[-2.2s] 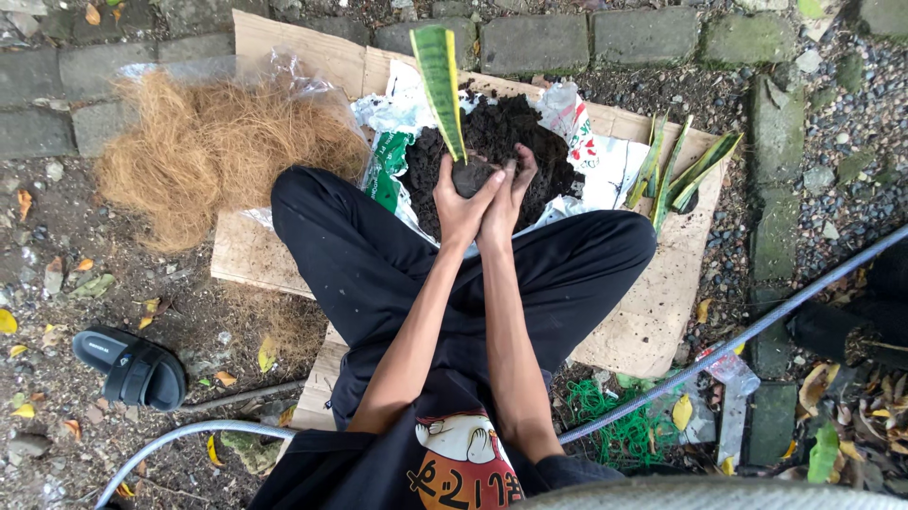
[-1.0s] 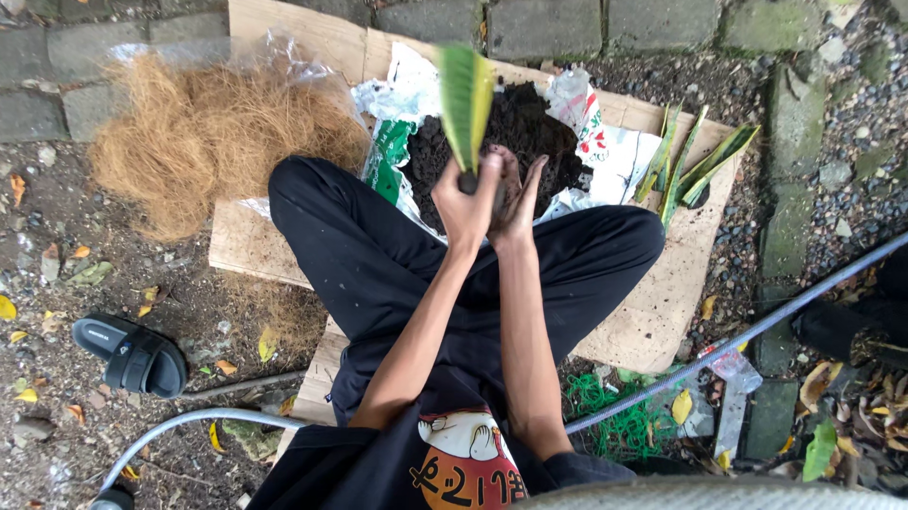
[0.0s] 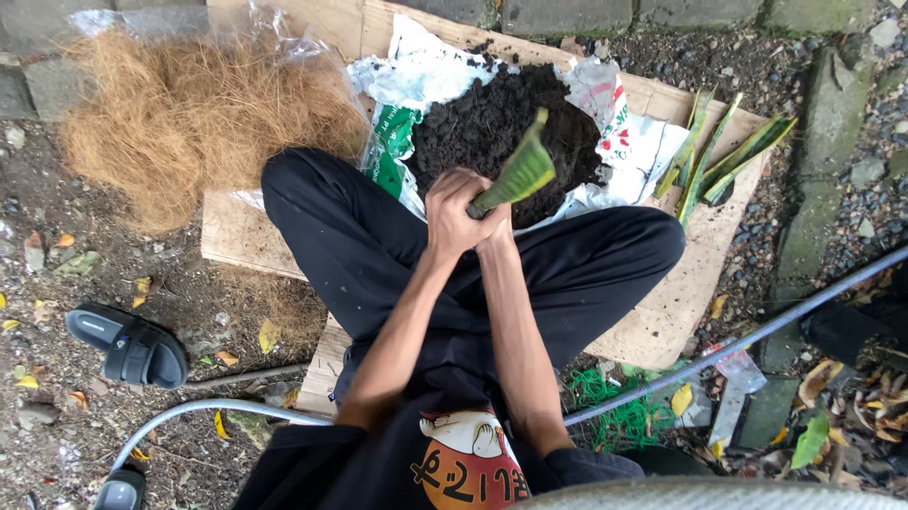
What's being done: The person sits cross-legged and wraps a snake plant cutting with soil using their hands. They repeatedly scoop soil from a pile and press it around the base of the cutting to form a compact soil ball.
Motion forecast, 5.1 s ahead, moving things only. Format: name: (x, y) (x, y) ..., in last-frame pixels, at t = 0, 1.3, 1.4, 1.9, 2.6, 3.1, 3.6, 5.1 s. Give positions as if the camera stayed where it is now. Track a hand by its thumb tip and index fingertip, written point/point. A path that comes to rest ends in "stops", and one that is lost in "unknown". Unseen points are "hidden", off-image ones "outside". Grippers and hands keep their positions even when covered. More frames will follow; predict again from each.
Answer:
snake plant cutting with soil ball: (502, 190) (431, 174) (428, 182) (461, 195) (485, 229) (490, 229) (461, 216) (406, 177)
left hand: (505, 198)/(488, 190) (476, 177)/(471, 183) (479, 187)/(473, 175) (495, 211)/(486, 204) (515, 268)/(504, 259) (511, 267)/(497, 245) (493, 239)/(488, 227) (421, 201)/(427, 185)
right hand: (506, 164)/(474, 167) (525, 179)/(477, 173) (524, 188)/(481, 178) (536, 207)/(493, 198) (545, 229)/(507, 210) (545, 233)/(505, 216) (537, 222)/(500, 208) (510, 179)/(516, 149)

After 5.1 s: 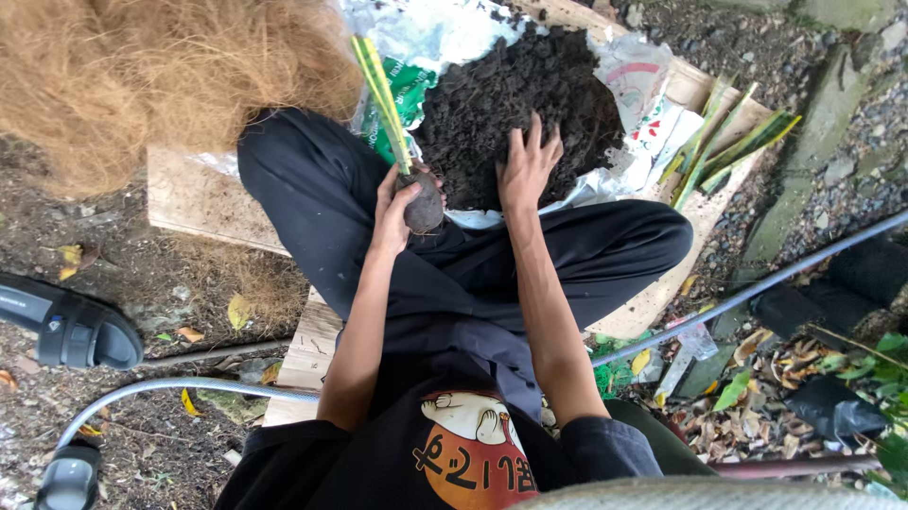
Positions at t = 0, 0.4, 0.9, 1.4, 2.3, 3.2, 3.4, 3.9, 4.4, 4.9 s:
snake plant cutting with soil ball: (402, 156) (405, 162) (403, 171) (405, 174) (409, 177) (403, 171) (399, 167) (405, 153) (442, 148) (444, 146)
left hand: (417, 185)/(424, 166) (420, 187)/(426, 171) (416, 193)/(424, 178) (419, 196)/(424, 182) (422, 198)/(428, 183) (417, 193)/(423, 178) (413, 191)/(414, 171) (390, 176)/(419, 167) (457, 169)/(460, 156) (470, 168)/(465, 153)
right hand: (504, 162)/(515, 132) (533, 161)/(538, 117) (532, 157)/(545, 132) (531, 159)/(536, 115) (521, 152)/(529, 113) (503, 143)/(522, 112) (502, 166)/(503, 141) (509, 169)/(503, 153) (470, 203)/(470, 173) (483, 197)/(497, 174)

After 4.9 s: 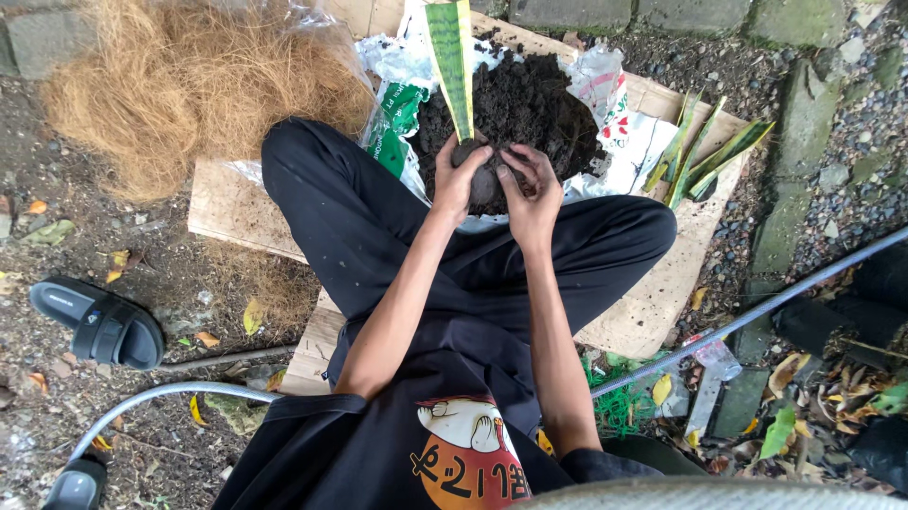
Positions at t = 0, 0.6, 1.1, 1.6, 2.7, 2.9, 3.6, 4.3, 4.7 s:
snake plant cutting with soil ball: (464, 127) (461, 121) (460, 123) (468, 122) (492, 123) (499, 122) (482, 147) (521, 175) (489, 170)
left hand: (488, 149)/(483, 138) (490, 155)/(480, 134) (480, 144)/(476, 134) (492, 147)/(485, 135) (487, 143)/(496, 135) (489, 145)/(497, 136) (521, 168)/(506, 158) (540, 192)/(534, 167) (532, 188)/(519, 176)
right hand: (501, 169)/(514, 148) (544, 144)/(542, 131) (513, 148)/(510, 124) (503, 156)/(495, 131) (522, 159)/(512, 126) (546, 156)/(510, 131) (548, 154)/(504, 139) (545, 155)/(503, 141) (555, 174)/(515, 157)

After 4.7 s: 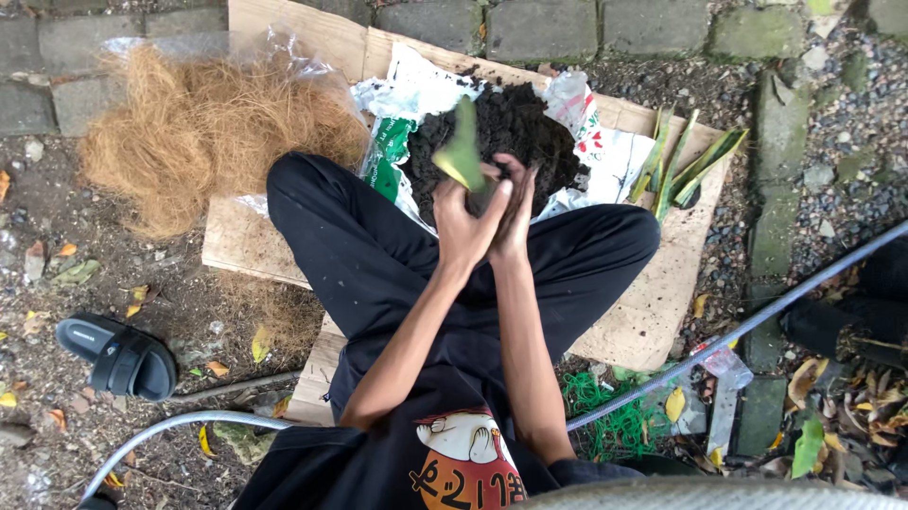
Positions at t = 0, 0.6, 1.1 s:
snake plant cutting with soil ball: (470, 173) (465, 166) (451, 172)
left hand: (506, 183)/(494, 174) (480, 179)/(477, 165) (480, 177)/(477, 182)
right hand: (537, 172)/(499, 161) (538, 175)/(499, 165) (525, 183)/(486, 178)

